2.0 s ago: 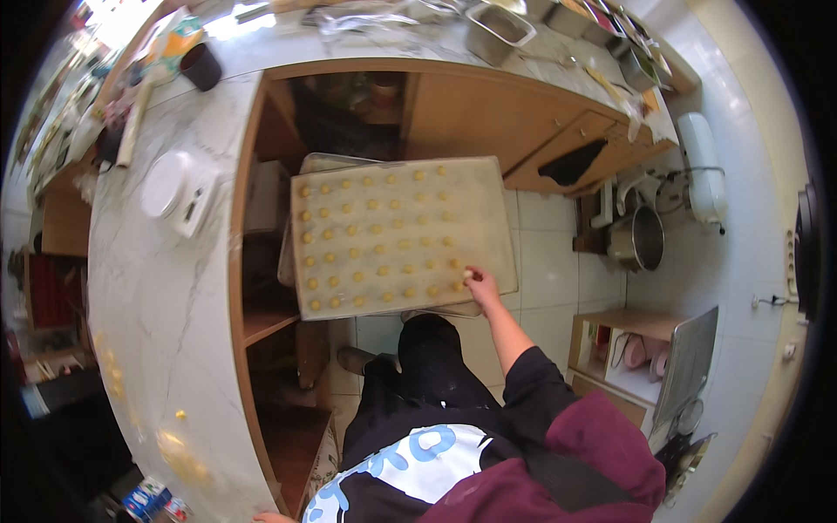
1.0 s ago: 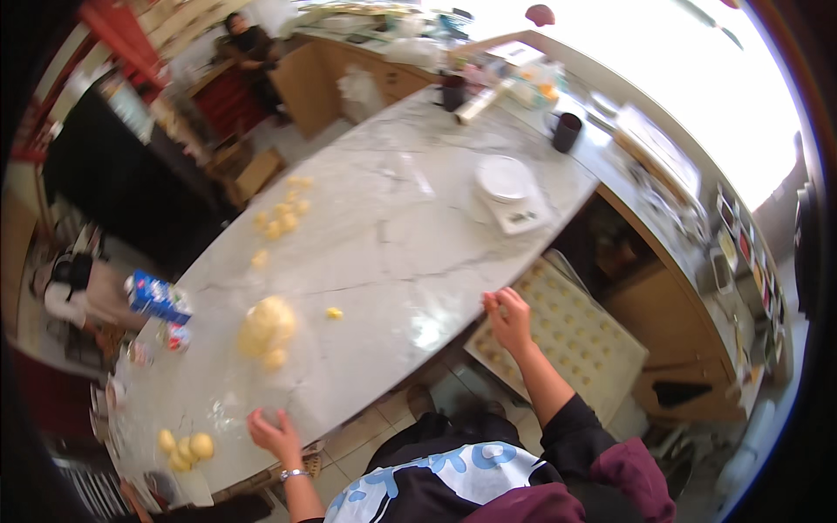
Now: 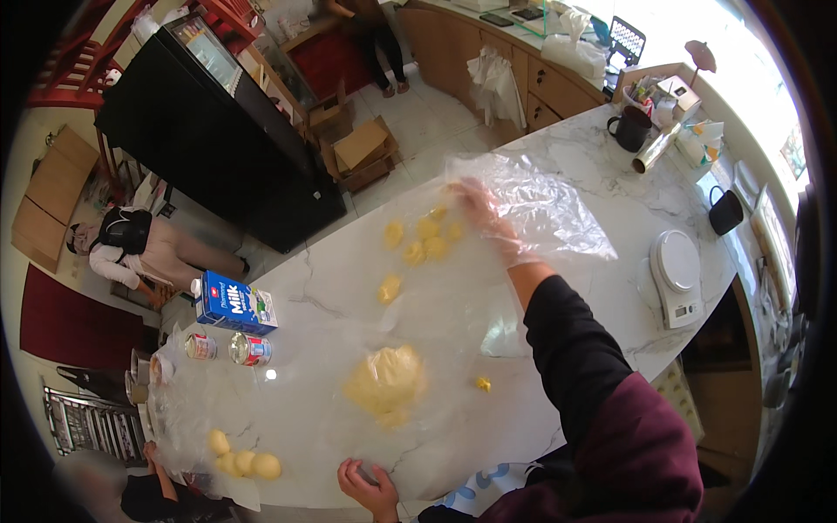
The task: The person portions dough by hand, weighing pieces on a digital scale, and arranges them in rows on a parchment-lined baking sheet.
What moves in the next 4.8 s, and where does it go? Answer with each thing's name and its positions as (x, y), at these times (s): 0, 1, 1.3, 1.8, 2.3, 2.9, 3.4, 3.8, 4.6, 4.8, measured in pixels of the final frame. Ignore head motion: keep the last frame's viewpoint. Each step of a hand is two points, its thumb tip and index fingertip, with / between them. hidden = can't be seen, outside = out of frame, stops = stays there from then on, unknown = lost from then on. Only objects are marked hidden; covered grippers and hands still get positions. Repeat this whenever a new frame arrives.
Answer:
small yellow dough ball: hidden hidden hidden hidden hidden (547, 391) (538, 392) (530, 392) (632, 461) (641, 464)
clear plastic sheet: (504, 216) (487, 220) stops
left hand: (375, 471)/(360, 466) (388, 458)/(362, 451) (390, 457)/(365, 450) (384, 459)/(360, 452) (382, 459)/(369, 457) (385, 457)/(371, 456) (382, 459)/(369, 456) (376, 462)/(365, 458) (325, 433)/(306, 419) (312, 424)/(293, 409)
right hand: (455, 205)/(448, 187) (506, 393)/(508, 389) (515, 374)/(517, 372) (519, 401)/(520, 401) (540, 388)/(541, 387) (544, 399)/(541, 385) (545, 377)/(538, 374) (528, 396)/(526, 389) (630, 460)/(632, 454) (639, 464)/(646, 461)

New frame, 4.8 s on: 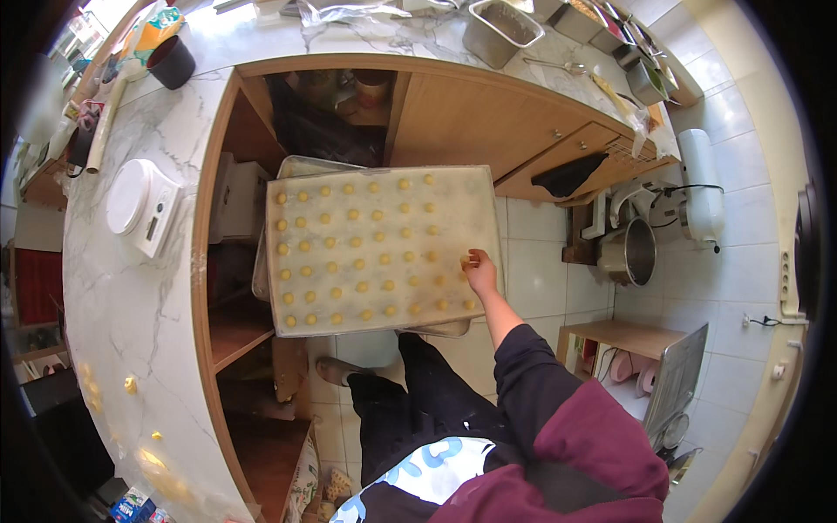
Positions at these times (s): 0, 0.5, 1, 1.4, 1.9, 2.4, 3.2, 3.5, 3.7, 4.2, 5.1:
small yellow dough ball: (131, 384) (131, 384) (131, 384) (178, 404) hidden hidden hidden (174, 396) (183, 390) stops
left hand: (229, 516)/(217, 519) (240, 520)/outside (244, 514)/(241, 518) stops
right hand: (463, 262)/(468, 252) (462, 259)/(462, 241) (145, 361)/(138, 360) (187, 389)/(182, 378) (176, 392)/(174, 388) (189, 393)/(187, 393) (187, 391)/(182, 391) (192, 388)/(179, 382) (182, 374)/(174, 369) (197, 379)/(191, 384) (195, 384)/(165, 361)

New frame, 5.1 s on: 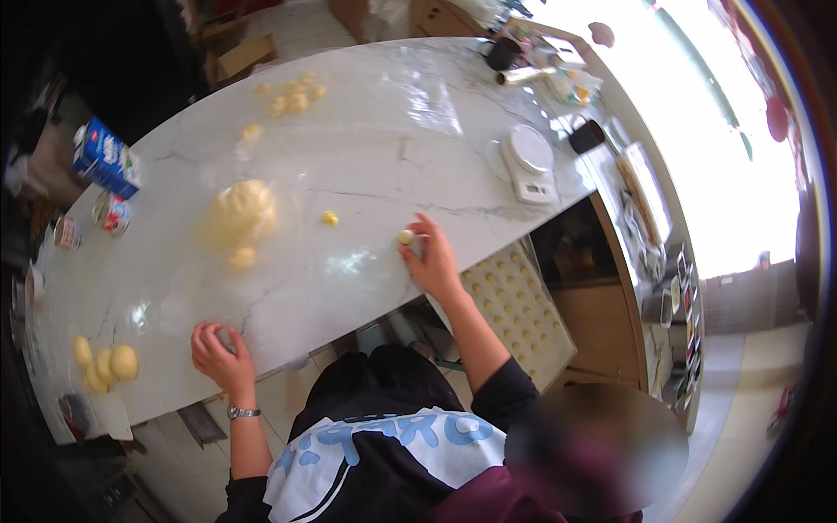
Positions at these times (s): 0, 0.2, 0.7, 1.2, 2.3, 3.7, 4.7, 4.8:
small yellow dough ball: (405, 238) (458, 280) (542, 369) (540, 366) (546, 358) stops
left hand: (227, 331)/(215, 329) (211, 330)/(198, 327) (205, 289)/(188, 269) (193, 291)/(177, 267) (219, 287)/(205, 283) (240, 343)/(228, 340) stops
right hand: (403, 248)/(417, 213) (443, 282)/(448, 261) (527, 368)/(536, 366) (527, 366)/(538, 357) (508, 365)/(515, 357) (337, 107)/(340, 90) (407, 265)/(408, 252) (412, 235)/(414, 225)

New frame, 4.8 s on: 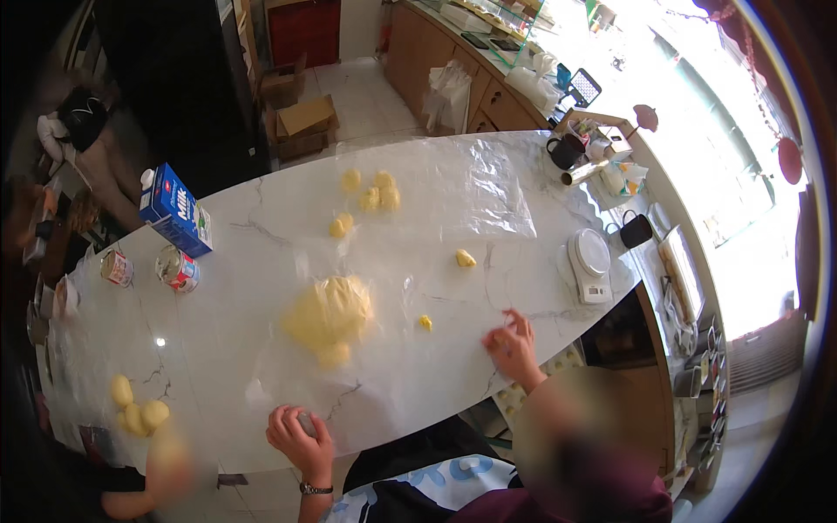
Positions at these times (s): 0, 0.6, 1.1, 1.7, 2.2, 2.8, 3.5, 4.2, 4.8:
small yellow dough ball: hidden hidden hidden hidden (477, 330) (482, 325) (519, 418) (566, 428) hidden
left hand: (312, 417)/(301, 413) (312, 413)/(301, 410) (310, 414)/(299, 411) (309, 412)/(299, 409) (306, 412)/(297, 408) (306, 414)/(296, 411) (237, 383)/(216, 371) unknown
right hand: (490, 335)/(493, 326) (468, 320)/(472, 319) (475, 330)/(476, 326) (466, 317)/(465, 309) (469, 331)/(474, 312) (475, 329)/(478, 316) (522, 421)/(519, 412) (571, 430)/(579, 427) (555, 339)/(554, 336)

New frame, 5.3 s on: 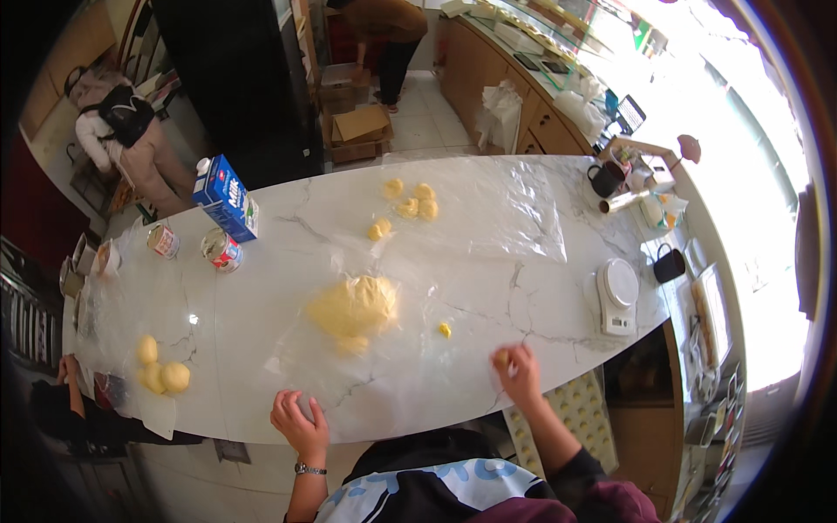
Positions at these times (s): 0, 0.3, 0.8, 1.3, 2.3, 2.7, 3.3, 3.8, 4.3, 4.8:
small yellow dough ball: (502, 357) hidden hidden hidden hidden hidden (506, 361) (573, 476) (601, 459) (609, 454)
left hand: (310, 403)/(296, 395) (318, 400)/(305, 393) (317, 404)/(304, 396) (316, 405)/(303, 396) (293, 379)/(272, 367) (285, 385)/(275, 379) (294, 379)/(282, 371) (447, 393)/(461, 360) (434, 375)/(449, 351) (439, 382)/(451, 359)
right hand: (496, 350)/(499, 341) (475, 343)/(480, 337) (488, 358)/(492, 357) (511, 336)/(514, 337) (482, 351)/(478, 343) (485, 332)/(486, 321) (493, 372)/(498, 350) (563, 473)/(566, 472) (591, 458)/(598, 457) (584, 456)/(598, 452)

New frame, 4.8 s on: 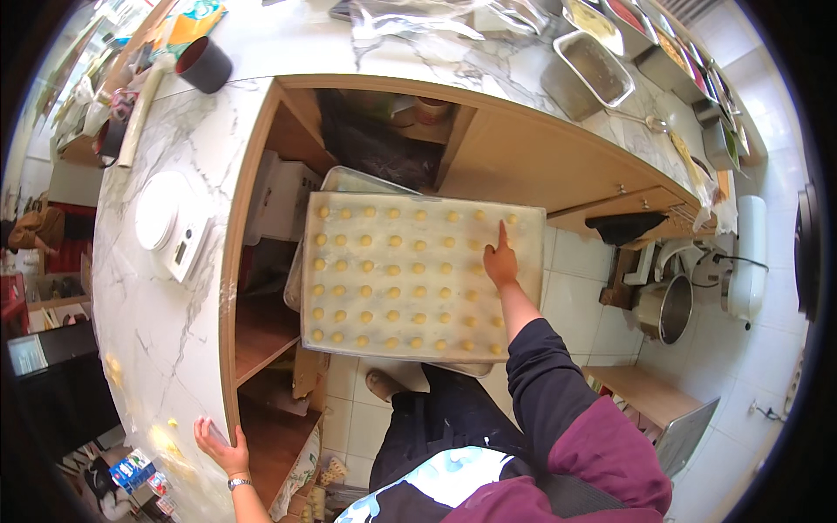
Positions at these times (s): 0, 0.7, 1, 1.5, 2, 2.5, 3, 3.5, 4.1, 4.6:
white digital kitchen scale: (171, 222) (171, 222) (171, 222) (171, 222) (171, 222) (188, 190) (172, 369) (178, 374) (170, 392) (170, 392)
left hand: (232, 429)/(205, 421) (236, 427)/(211, 419) (236, 426)/(211, 418) (238, 426)/(212, 418) (250, 411)/(221, 405) (247, 473)/(229, 475) (229, 470)/(214, 475) (229, 471)/(215, 474) (222, 477)/(210, 479) (227, 471)/(213, 476)
right hand: (488, 247)/(501, 220) (419, 310)/(414, 284) (416, 360)/(412, 340) (416, 363)/(415, 349) (280, 316)/(279, 304) (199, 216)/(188, 160) (193, 391)/(163, 356) (195, 403)/(166, 364) (142, 366)/(112, 310) (215, 323)/(217, 278)

